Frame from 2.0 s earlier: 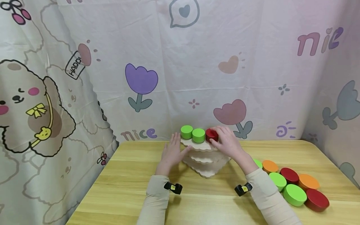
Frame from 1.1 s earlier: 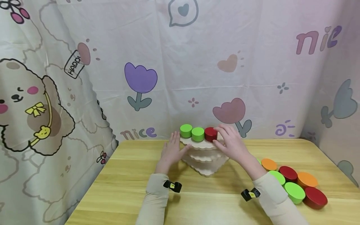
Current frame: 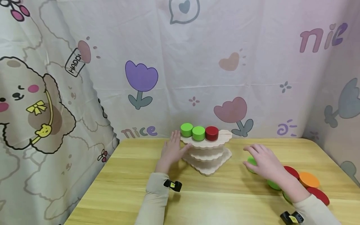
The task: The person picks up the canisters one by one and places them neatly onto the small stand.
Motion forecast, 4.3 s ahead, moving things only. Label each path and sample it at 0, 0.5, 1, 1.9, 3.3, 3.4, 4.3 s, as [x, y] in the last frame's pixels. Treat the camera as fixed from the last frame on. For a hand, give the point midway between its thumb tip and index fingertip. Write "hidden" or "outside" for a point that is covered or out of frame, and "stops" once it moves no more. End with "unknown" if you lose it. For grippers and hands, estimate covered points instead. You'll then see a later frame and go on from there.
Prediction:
green round canister: [253, 164] [254, 164] [253, 164] [241, 150] [229, 132] [228, 132] [224, 129]
right hand: [242, 157] [247, 165] [248, 165] [236, 150] [225, 132] [224, 131] [220, 129]

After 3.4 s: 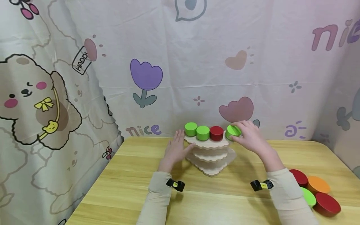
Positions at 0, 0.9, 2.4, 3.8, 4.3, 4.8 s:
green round canister: [309, 198] [309, 198] [309, 198] [309, 198] [298, 197] [301, 198]
right hand: [229, 132] [225, 129] [237, 137] [288, 186] [293, 195] [296, 198]

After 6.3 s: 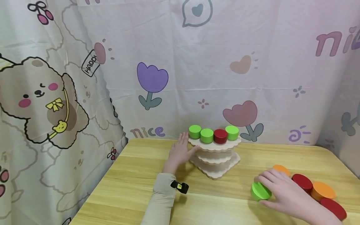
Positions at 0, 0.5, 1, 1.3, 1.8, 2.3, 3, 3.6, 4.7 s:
green round canister: [261, 192] [239, 182] [224, 170] [216, 165] [209, 161] [208, 159] stops
right hand: [255, 195] [235, 185] [219, 172] [211, 166] [205, 165] [204, 164] [205, 159] [206, 160] [241, 171]

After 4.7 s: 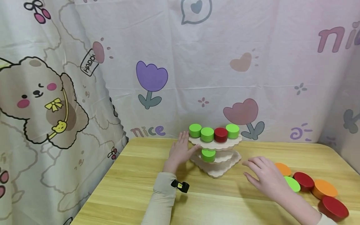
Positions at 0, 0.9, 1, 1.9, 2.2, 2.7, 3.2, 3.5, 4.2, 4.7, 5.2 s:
green round canister: [291, 185] [291, 185] [291, 185] [288, 186] [288, 187] [281, 188] [264, 183] [253, 180] [237, 170] [229, 163] [225, 159]
right hand: [242, 170] [279, 181] [281, 182] [284, 188] [283, 189] [275, 191] [260, 186] [250, 182] [234, 173] [226, 164] [222, 162]

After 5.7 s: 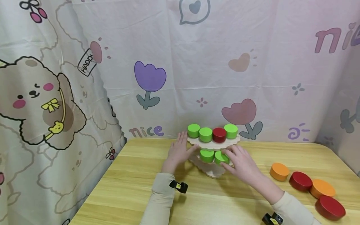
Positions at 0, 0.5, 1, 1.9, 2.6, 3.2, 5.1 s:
red round canister: [330, 207] [330, 207] [330, 207] [330, 207] [330, 207] hidden [322, 205]
right hand: [219, 160] [217, 160] [217, 158] [230, 162] [264, 173] [292, 184] [316, 207]

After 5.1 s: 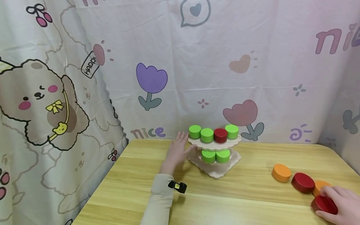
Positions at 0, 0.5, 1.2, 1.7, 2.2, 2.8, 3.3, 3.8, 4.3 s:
red round canister: [325, 206] [306, 203] [269, 197] [244, 190] [223, 185] [207, 180] [203, 177] [198, 178] [196, 174]
right hand: [318, 208] [299, 205] [261, 200] [238, 193] [218, 188] [201, 184] [197, 179] [192, 178] [190, 175]

